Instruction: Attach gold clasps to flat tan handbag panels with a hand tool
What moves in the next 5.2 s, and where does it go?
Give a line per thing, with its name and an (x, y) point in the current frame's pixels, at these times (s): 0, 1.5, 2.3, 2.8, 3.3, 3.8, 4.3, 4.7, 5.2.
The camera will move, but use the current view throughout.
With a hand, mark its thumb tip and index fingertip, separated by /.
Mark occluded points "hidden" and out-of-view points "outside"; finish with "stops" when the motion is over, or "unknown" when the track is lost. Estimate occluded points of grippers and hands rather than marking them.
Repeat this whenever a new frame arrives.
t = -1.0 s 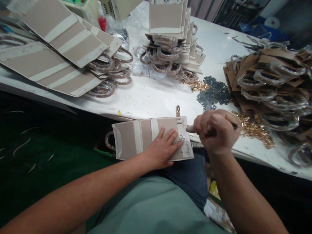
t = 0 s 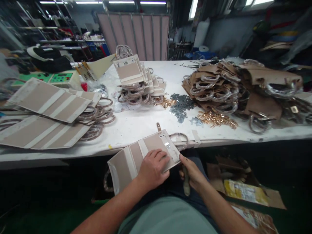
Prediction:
tan handbag panel with handles: (144, 159) (146, 137) (153, 151) (154, 171) (148, 165) (147, 170) (151, 174) stops
hand tool with wrapped handle: (186, 182) (115, 162) (191, 118) (176, 126) (176, 144) hidden hidden hidden hidden
left hand: (168, 169)/(170, 159) (122, 151)/(132, 136) (138, 155)/(144, 144) (107, 143)/(143, 141) (145, 148)/(146, 148) (150, 153)/(151, 153) (153, 155)/(156, 156) (154, 158)/(153, 156) (154, 155)/(154, 159)
right hand: (179, 155)/(177, 161) (101, 168)/(83, 143) (180, 115)/(181, 109) (161, 129)/(164, 128) (159, 143)/(158, 144) (154, 143)/(151, 137) (157, 147)/(163, 149) (157, 147)/(164, 153) (156, 145)/(164, 154)

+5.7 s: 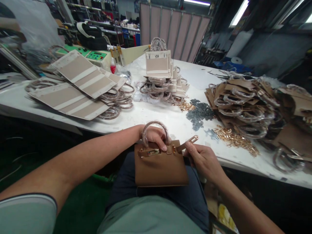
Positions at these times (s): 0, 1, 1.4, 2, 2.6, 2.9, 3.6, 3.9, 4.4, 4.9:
tan handbag panel with handles: (161, 166) (160, 160) (169, 149) (170, 146) (170, 144) (170, 144) (170, 145) (170, 145) (169, 148) (170, 149)
hand tool with wrapped handle: (191, 160) (185, 149) (186, 135) (187, 117) (171, 119) (170, 120) (170, 120) (179, 113) (183, 138) (183, 137)
left hand: (167, 153)/(170, 153) (168, 145)/(170, 144) (160, 136)/(158, 123) (165, 137)/(161, 133) stops
right hand: (186, 143)/(186, 159) (173, 147)/(175, 136) (183, 137)/(185, 134) (196, 95)/(194, 101) (168, 101)/(169, 106) (166, 102)/(168, 107) (165, 103)/(166, 108) (175, 94)/(176, 101) (179, 143)/(177, 138) (176, 139)/(178, 141)

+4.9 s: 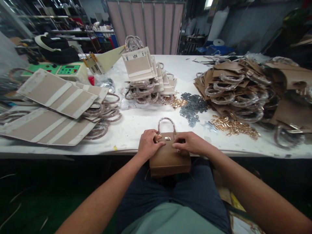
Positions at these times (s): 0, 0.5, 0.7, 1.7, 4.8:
hand tool with wrapped handle: (180, 141) (184, 131) (170, 144) (166, 123) hidden
left hand: (163, 143)/(157, 140) (164, 143)/(158, 140) (164, 142)/(158, 139) (164, 142)/(158, 139) (145, 179)/(148, 165)
right hand: (174, 145)/(176, 146) (174, 112)/(176, 116) (168, 119)/(169, 127) (163, 102)/(165, 110) unknown

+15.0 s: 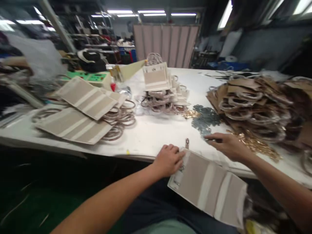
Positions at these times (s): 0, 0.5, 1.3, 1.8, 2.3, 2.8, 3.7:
small metal backing plate: (206, 138) (187, 151) (189, 152) (188, 156) (188, 153) (189, 153) (189, 150)
left hand: (183, 162)/(186, 152) (184, 160)/(186, 149) (185, 160)/(186, 149) (184, 159)/(186, 149) (185, 159)/(186, 149) (185, 159)/(187, 149) (187, 151)/(183, 154)
right hand: (202, 140)/(201, 138) (191, 154)/(190, 155) (194, 154)/(190, 155) (191, 156)/(190, 157) (191, 155)/(192, 157) (191, 154)/(193, 157) (192, 154)/(193, 153)

